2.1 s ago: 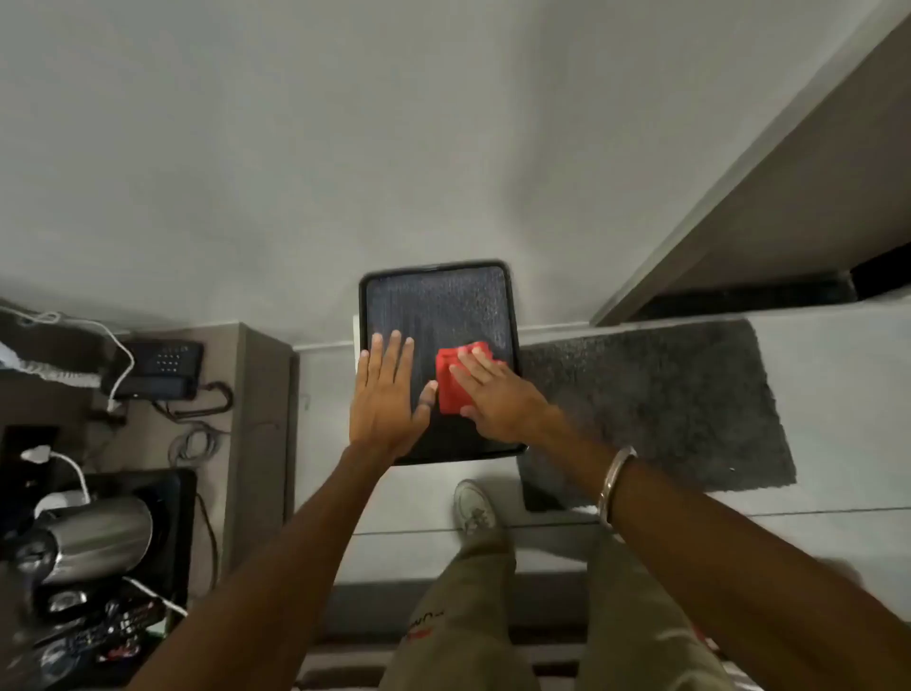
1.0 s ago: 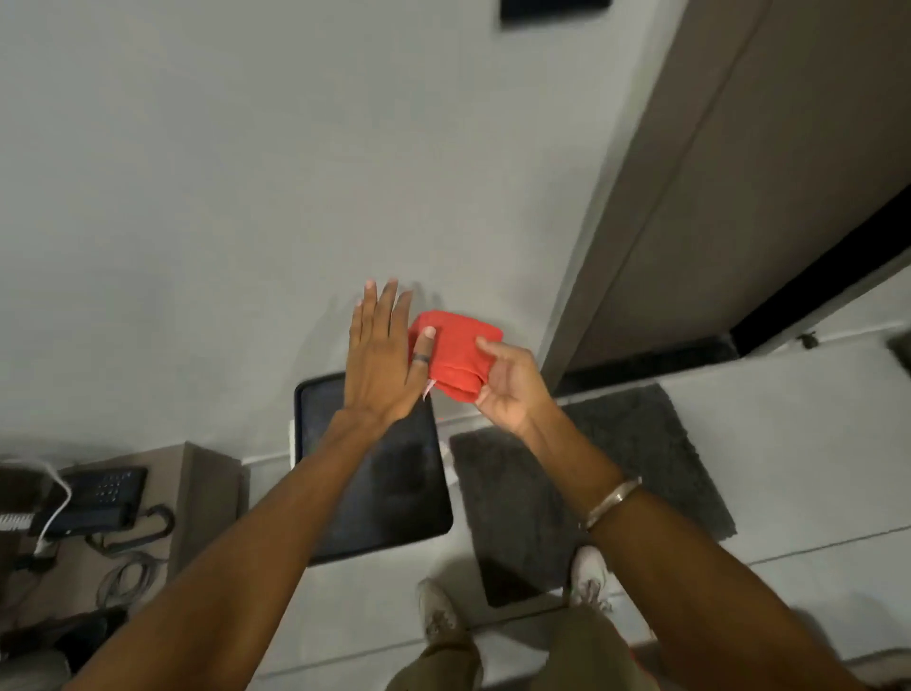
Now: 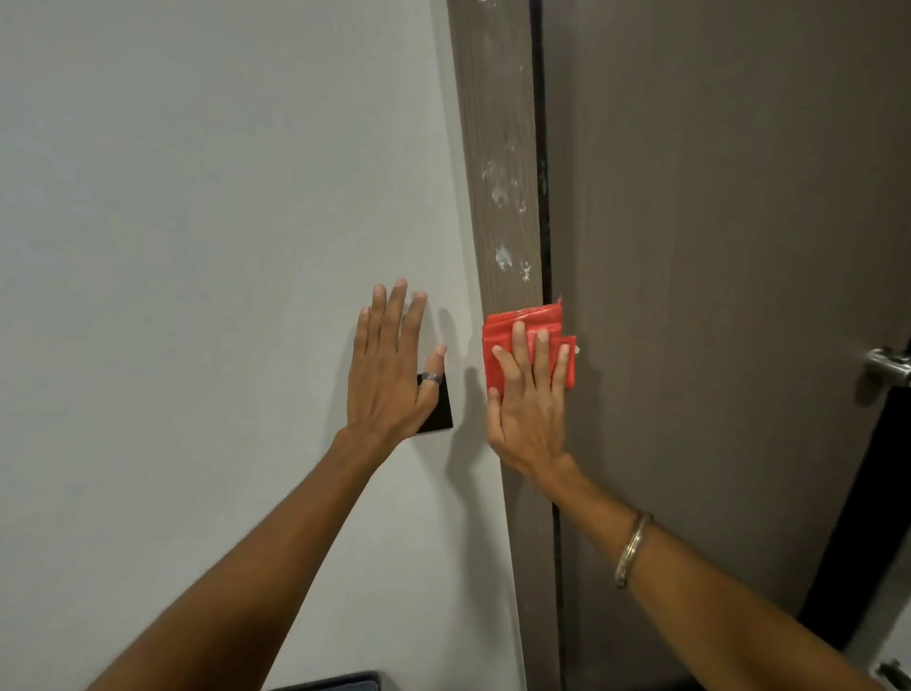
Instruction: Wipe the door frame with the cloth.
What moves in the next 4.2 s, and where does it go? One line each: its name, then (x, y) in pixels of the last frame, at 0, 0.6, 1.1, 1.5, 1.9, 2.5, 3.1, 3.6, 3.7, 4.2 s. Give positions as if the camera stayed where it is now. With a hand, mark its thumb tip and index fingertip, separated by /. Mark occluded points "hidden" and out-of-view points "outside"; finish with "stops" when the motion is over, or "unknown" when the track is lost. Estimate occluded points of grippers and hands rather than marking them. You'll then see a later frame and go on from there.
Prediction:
folded red cloth: (528, 350) (532, 287) (523, 271) (520, 250) (519, 213) (520, 135) (515, 53) outside outside outside
left hand: (436, 339)/(411, 285) (434, 252)/(410, 195) (435, 254)/(411, 196) (436, 253)/(410, 194) (436, 238)/(406, 179) (424, 187)/(392, 122) (413, 118)/(372, 43) (405, 34)/outside (406, 24)/outside (403, 34)/outside
right hand: (492, 386)/(501, 331) (495, 331)/(497, 283) (499, 309)/(494, 264) (481, 289)/(476, 236) (475, 234)/(483, 172) (474, 156)/(483, 83) (449, 100)/(446, 16) (451, 25)/outside (453, 11)/outside outside

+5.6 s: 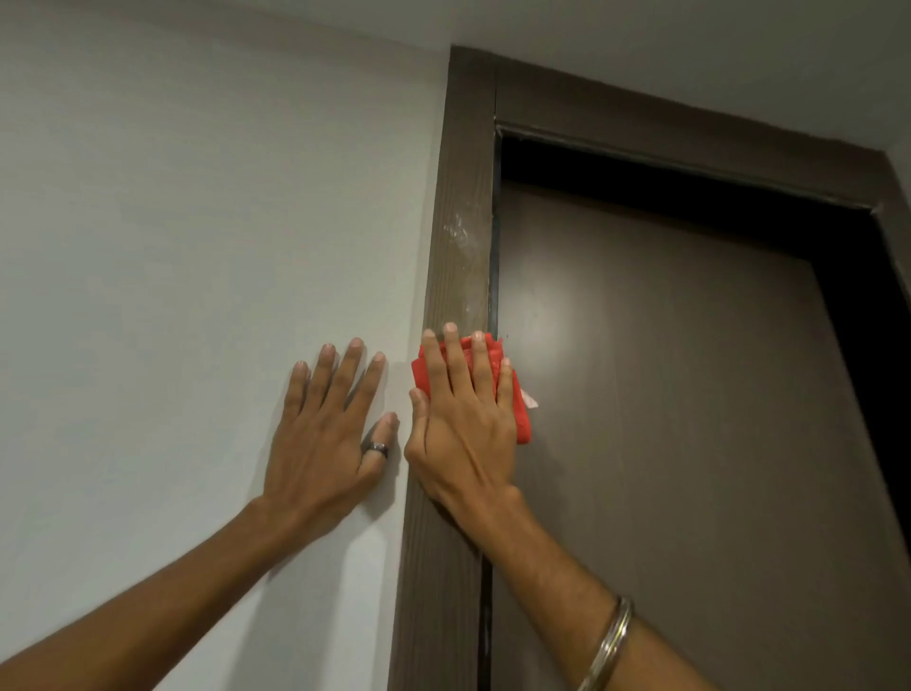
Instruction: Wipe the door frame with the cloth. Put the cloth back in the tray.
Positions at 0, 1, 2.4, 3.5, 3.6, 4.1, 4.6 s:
folded red cloth: (471, 390) (479, 252) (486, 171) (476, 325) (473, 360) (454, 680) hidden
left hand: (387, 415)/(373, 350) (401, 275)/(382, 220) (402, 257)/(391, 204) (364, 411)/(347, 347) (350, 468)/(331, 399) outside/(302, 672) unknown
right hand: (418, 381)/(440, 329) (431, 238)/(447, 201) (449, 158)/(464, 139) (422, 312)/(451, 278) (416, 357)/(447, 317) outside/(410, 623) unknown

